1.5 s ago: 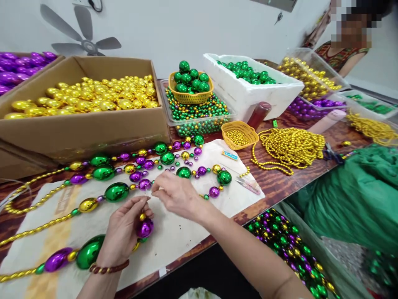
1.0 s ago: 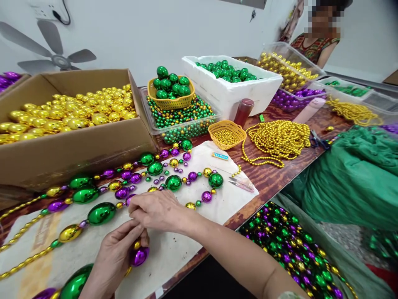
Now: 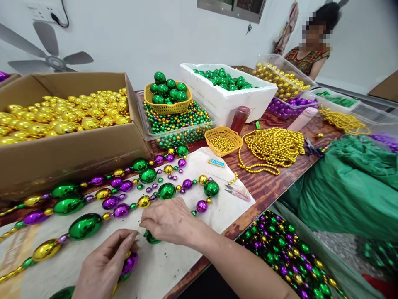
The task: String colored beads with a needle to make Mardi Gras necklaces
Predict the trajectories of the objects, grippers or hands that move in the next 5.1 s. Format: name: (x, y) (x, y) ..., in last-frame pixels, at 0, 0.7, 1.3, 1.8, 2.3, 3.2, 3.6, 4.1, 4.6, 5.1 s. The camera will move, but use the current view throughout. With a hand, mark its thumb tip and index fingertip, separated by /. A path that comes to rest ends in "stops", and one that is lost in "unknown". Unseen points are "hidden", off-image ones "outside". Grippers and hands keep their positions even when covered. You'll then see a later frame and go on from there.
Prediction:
purple, green and gold bead necklace: (129, 263) (121, 258) (115, 246) (124, 251) (123, 254) (124, 249) (123, 260) (107, 280) (105, 290) (106, 274)
left hand: (139, 236)/(136, 237) (132, 241)/(134, 237) (135, 237)/(136, 228) (134, 235)/(133, 230) (130, 236)/(128, 229) (112, 230)/(115, 228) (124, 226)/(124, 226) (115, 231)/(115, 235) (115, 235)/(120, 234) (113, 218)/(115, 225)
right hand: (144, 223)/(151, 226) (141, 228)/(137, 234) (139, 233)/(135, 238) (143, 220)/(141, 225) (153, 232)/(151, 236) (173, 234)/(172, 242) (140, 252)/(135, 261) (144, 233)/(141, 243) (141, 238)/(141, 250) (147, 214)/(147, 227)

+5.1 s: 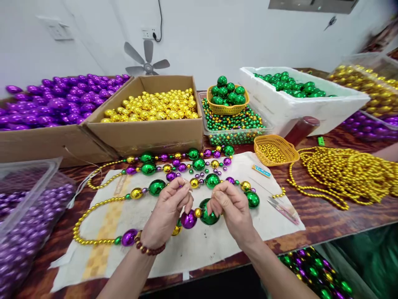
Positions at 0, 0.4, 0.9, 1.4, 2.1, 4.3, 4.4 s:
purple, green and gold bead necklace: (188, 219) (186, 199) hidden hidden hidden hidden hidden
left hand: (191, 183)/(191, 189) (190, 149)/(189, 153) unknown
right hand: (217, 190)/(216, 200) (222, 142)/(225, 157) unknown

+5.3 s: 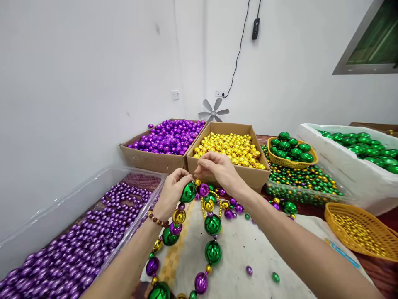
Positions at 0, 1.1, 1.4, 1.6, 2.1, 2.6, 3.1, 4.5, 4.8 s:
purple, green and gold bead necklace: (187, 233) (202, 252) (209, 246) (212, 248) (216, 249) (215, 246) (215, 242) stops
left hand: (194, 176)/(192, 179) (217, 214)/(212, 215) (219, 210)/(215, 212) (219, 209)/(216, 211) (226, 218)/(223, 221) (224, 218)/(222, 220) (222, 212)/(219, 212) (218, 215)/(218, 217) (216, 214)/(219, 215)
right hand: (200, 163)/(200, 168) (218, 219)/(214, 227) (223, 224)/(214, 219) (225, 228)/(219, 226) (221, 190)/(216, 188) (222, 212)/(220, 217) (233, 207)/(229, 211) (222, 216)/(218, 217) (220, 214)/(218, 215)

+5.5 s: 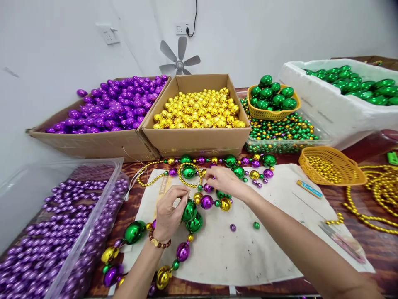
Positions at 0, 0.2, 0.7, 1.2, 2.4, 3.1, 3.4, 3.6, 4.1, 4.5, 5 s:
purple, green and gold bead necklace: (190, 224) (190, 224) (190, 225) (188, 224) (188, 223) (187, 223) (189, 224) (188, 223) (190, 225) (179, 225) (181, 230)
left hand: (187, 196)/(190, 196) (188, 196)/(188, 196) (191, 194)/(188, 198) (198, 197)/(196, 193) (193, 195)/(190, 196) (189, 189)/(189, 190) (185, 187)/(182, 186) (187, 186)/(184, 186) (194, 188)/(191, 190) (191, 179)/(186, 177) (198, 179)/(194, 179)
right hand: (210, 183)/(209, 183) (225, 178)/(224, 180) (221, 199)/(222, 204) (218, 180)/(219, 182) (197, 196)/(191, 199) (199, 192)/(199, 194) (221, 194)/(221, 196) (214, 189)/(213, 190) (207, 188)/(209, 190) (206, 177)/(209, 181) (209, 168)/(211, 169)

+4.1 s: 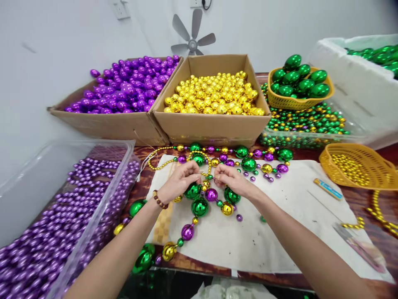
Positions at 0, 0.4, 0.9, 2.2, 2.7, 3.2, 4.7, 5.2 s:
purple, green and gold bead necklace: (195, 209) (184, 210) (186, 215) (201, 202) (198, 206) stops
metal thread snips with pink handle: (359, 248) hidden hidden (352, 234) (307, 208) (223, 181) (329, 230) (333, 238)
blue and orange lighter: (328, 189) (328, 189) (328, 189) (328, 189) (328, 189) (328, 189) (328, 189) (325, 180)
left hand: (202, 175)/(199, 177) (200, 164)/(195, 163) (207, 166)/(204, 165) (214, 172)/(210, 173) (211, 171)/(207, 172) (209, 172)/(206, 173) unknown
right hand: (215, 176)/(217, 178) (216, 165)/(218, 169) (220, 154)/(223, 155) (354, 242)/(352, 241) (310, 211)/(300, 207) (222, 184)/(215, 181) (330, 231)/(324, 224) (331, 191)/(328, 188)

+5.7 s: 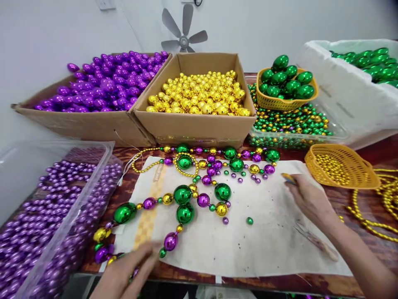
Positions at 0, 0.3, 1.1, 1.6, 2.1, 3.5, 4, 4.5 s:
purple, green and gold bead necklace: (180, 213) (184, 213) (183, 191) (183, 184) (182, 184) (184, 188) (182, 195) (171, 216)
blue and orange lighter: (290, 179) (217, 180) (192, 155) (186, 151) (182, 152) (233, 161) (279, 189) (320, 230)
right hand: (286, 186)/(283, 181) (217, 182)/(210, 182) (190, 152)/(199, 162) (184, 150)/(193, 160) (182, 152)/(190, 159) (230, 163)/(229, 162) (277, 191)/(277, 190) (161, 185)/(160, 146)

